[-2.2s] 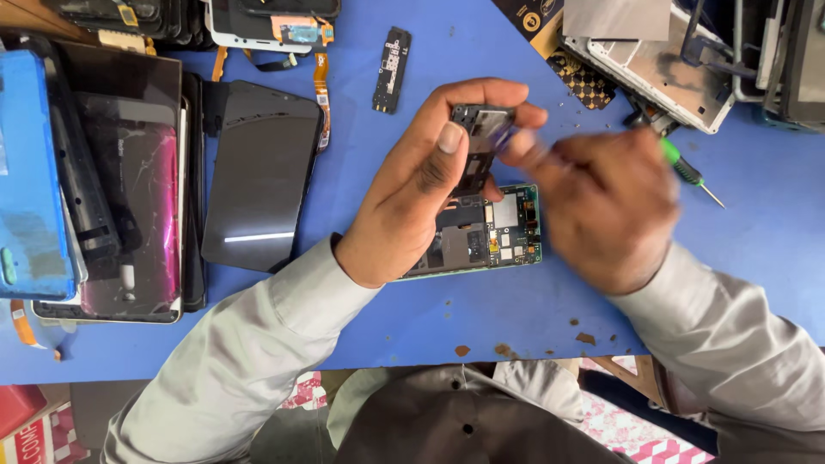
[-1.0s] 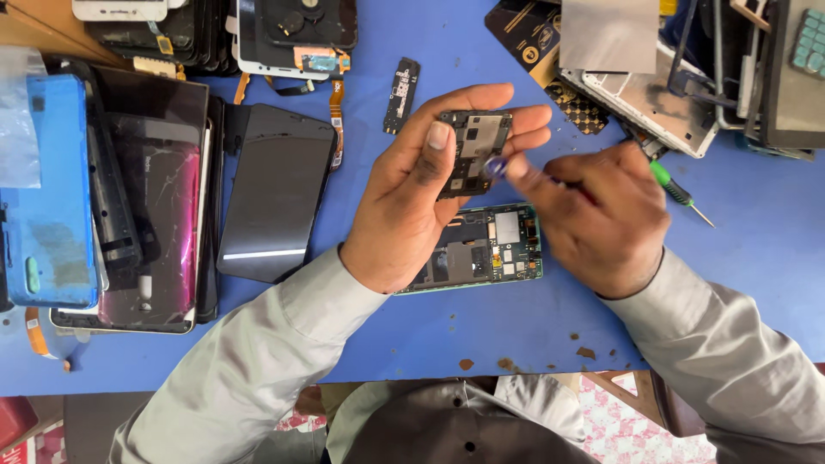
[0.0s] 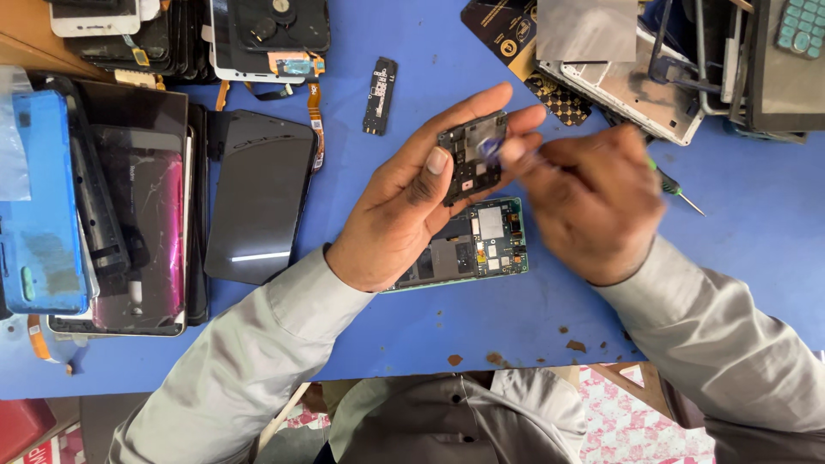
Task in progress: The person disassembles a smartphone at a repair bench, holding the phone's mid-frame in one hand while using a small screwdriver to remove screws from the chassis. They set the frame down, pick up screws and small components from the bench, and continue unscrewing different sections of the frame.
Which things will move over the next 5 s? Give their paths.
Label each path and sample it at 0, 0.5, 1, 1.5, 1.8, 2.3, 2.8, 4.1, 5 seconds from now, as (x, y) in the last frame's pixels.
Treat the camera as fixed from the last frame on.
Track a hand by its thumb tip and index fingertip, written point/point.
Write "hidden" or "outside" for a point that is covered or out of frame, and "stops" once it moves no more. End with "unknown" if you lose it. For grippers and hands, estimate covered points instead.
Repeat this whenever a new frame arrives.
black phone mid-frame plate: (472, 157) (473, 140) (495, 144) (519, 140) (507, 151) (460, 127) (501, 151) (535, 117) (533, 127)
pink, white and blue toothbrush: (540, 161) (536, 163) (566, 133) (564, 163) (564, 167) (569, 159) (573, 145) (572, 96) (569, 129)
left hand: (437, 154)/(497, 105) (440, 141)/(494, 93) (458, 140)/(508, 96) (492, 148)/(540, 97) (472, 150)/(523, 101) (409, 121)/(467, 65) (464, 148)/(516, 97) (510, 123)/(531, 76) (506, 149)/(533, 97)
right hand: (530, 164)/(509, 147) (523, 175)/(493, 149) (548, 144)/(530, 130) (549, 159)/(529, 148) (533, 168)/(529, 154) (571, 171)/(548, 149) (577, 165)/(554, 136) (569, 149)/(547, 132) (532, 192)/(530, 178)

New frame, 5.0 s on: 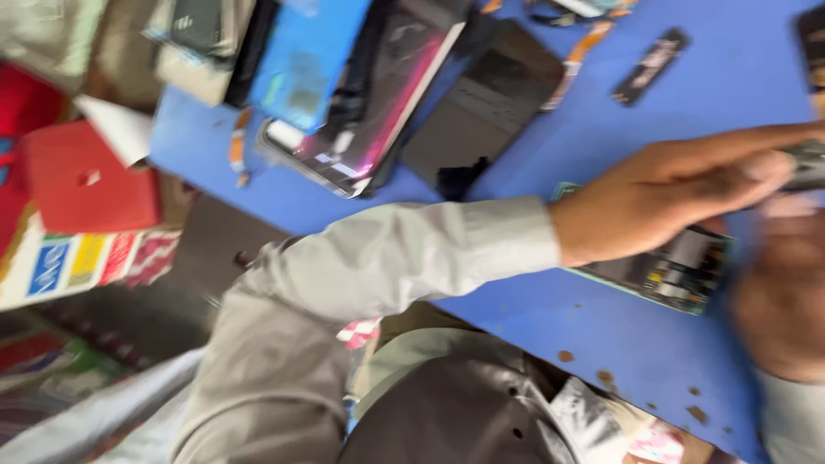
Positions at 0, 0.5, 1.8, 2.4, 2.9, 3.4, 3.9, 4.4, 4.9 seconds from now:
black phone mid-frame plate: (807, 166) (760, 175) (674, 165) (627, 163) (649, 176) (747, 206) (761, 201) (761, 197) (777, 200)
pink, white and blue toothbrush: outside outside (813, 230) (743, 246) (780, 252) (758, 246) (768, 252) (802, 238) (798, 213)
left hand: (762, 175)/(819, 136) (764, 141)/(804, 132) (677, 158)/(674, 130) (643, 175)/(634, 133) (669, 173)/(665, 132) (767, 194)/(759, 163) (750, 188)/(792, 165) (745, 154)/(819, 164) (770, 155)/outside
right hand: (722, 240)/(730, 225) (815, 216)/outside (758, 247)/(814, 215) (708, 275)/(740, 238) (714, 275)/(767, 245) (702, 245)/(736, 215) (738, 253)/(760, 220) (762, 236)/(775, 209) (784, 223)/(800, 196)

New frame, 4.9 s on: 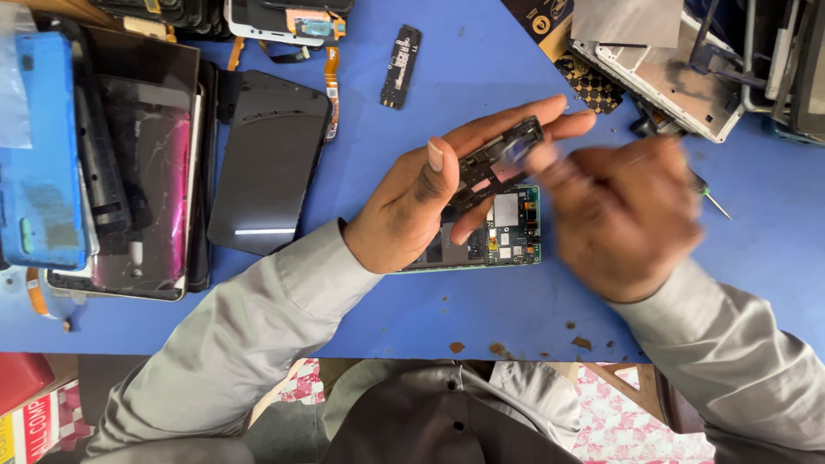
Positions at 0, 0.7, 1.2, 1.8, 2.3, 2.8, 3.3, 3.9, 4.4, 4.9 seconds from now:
black phone mid-frame plate: (495, 168) (498, 161) (517, 148) (504, 160) (500, 152) (499, 158) (489, 160) (445, 94) (455, 82) (454, 99)
pink, white and blue toothbrush: (545, 156) (534, 151) (511, 172) (543, 152) (574, 133) (550, 191) (594, 177) (764, 42) (676, 52) (648, 51)
left hand: (432, 153)/(545, 99) (438, 157)/(543, 101) (473, 121)/(550, 100) (484, 104)/(550, 107) (448, 122)/(555, 111) (446, 135)/(532, 102) (469, 148)/(510, 91) (407, 89)/(458, 40) (454, 111)/(445, 57) (461, 123)/(445, 67)
right hand: (547, 165)/(533, 145) (551, 169)/(529, 156) (520, 194)/(502, 184) (545, 189)/(518, 170) (586, 159)/(562, 137) (538, 181)/(529, 165) (547, 199)/(541, 163) (760, 80)/(763, 38) (692, 77)/(690, 67) (666, 89)/(662, 57)

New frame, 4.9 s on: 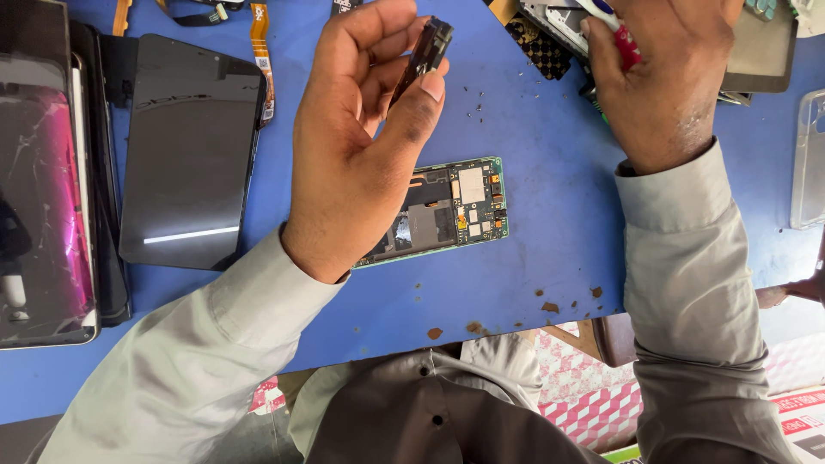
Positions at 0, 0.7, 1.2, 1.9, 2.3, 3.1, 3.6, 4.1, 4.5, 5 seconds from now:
black phone mid-frame plate: (423, 62) (412, 19) (416, 29) (419, 39) (420, 39) (426, 41) (425, 49) (446, 73) (493, 92) (512, 108)
left hand: (433, 89)/(408, 24) (419, 70)/outside (428, 72)/outside (428, 62)/(409, 1) (429, 63)/(412, 3) (435, 68)/(420, 6) (432, 68)/(417, 11) (437, 75)/(440, 3) (486, 125)/(478, 10) (498, 150)/(513, 51)
right hand: (614, 51)/(613, 17) (774, 4)/outside (573, 110)/(581, 99) (538, 84)/(540, 77) (563, 91)/(554, 74) (547, 87)/(542, 80) (541, 89)/(549, 81) (607, 31)/(603, 39) (545, 136)/(576, 49) (488, 179)/(570, 82)

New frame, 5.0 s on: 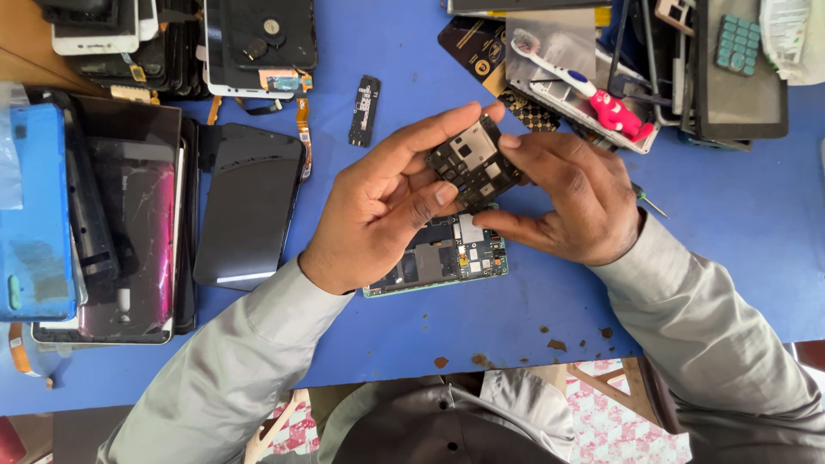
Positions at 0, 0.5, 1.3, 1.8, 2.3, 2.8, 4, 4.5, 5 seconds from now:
black phone mid-frame plate: (474, 162) (476, 160) (476, 155) (416, 92) (395, 66) (400, 59) (396, 56) (399, 64) (427, 82)
left hand: (454, 195)/(464, 121) (455, 192)/(446, 118) (463, 197)/(457, 109) (424, 138)/(372, 61) (401, 120)/(335, 37) (405, 120)/(341, 39) (406, 113)/(342, 31) (410, 120)/(345, 41) (437, 135)/(382, 52)
right hand: (473, 220)/(519, 141) (475, 207)/(514, 130) (498, 180)/(510, 117) (511, 230)/(522, 180) (558, 340)/(571, 366) (558, 326)/(574, 350) (567, 328)/(577, 351) (590, 349)/(593, 372) (582, 351)/(584, 369)

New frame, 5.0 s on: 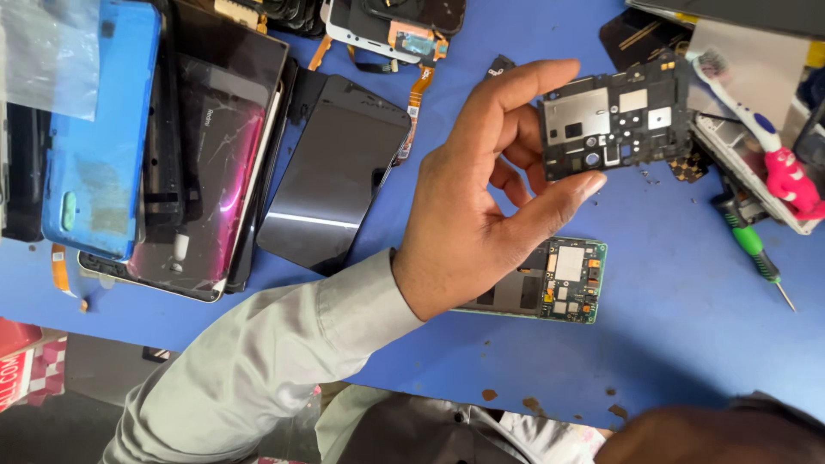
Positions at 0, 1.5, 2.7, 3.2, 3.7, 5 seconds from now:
black phone mid-frame plate: (612, 121) (605, 165) (636, 207) (639, 226) (652, 220) (619, 201)
left hand: (596, 189)/(564, 65) (587, 218)/(574, 104) (595, 243)/(635, 141) (603, 265)/(662, 170) (610, 269)/(652, 164) (601, 257)/(602, 140)
right hand: outside (818, 246)/outside (748, 234)/(796, 181) (609, 273)/(728, 196) (638, 237)/(734, 186) (735, 332)/outside

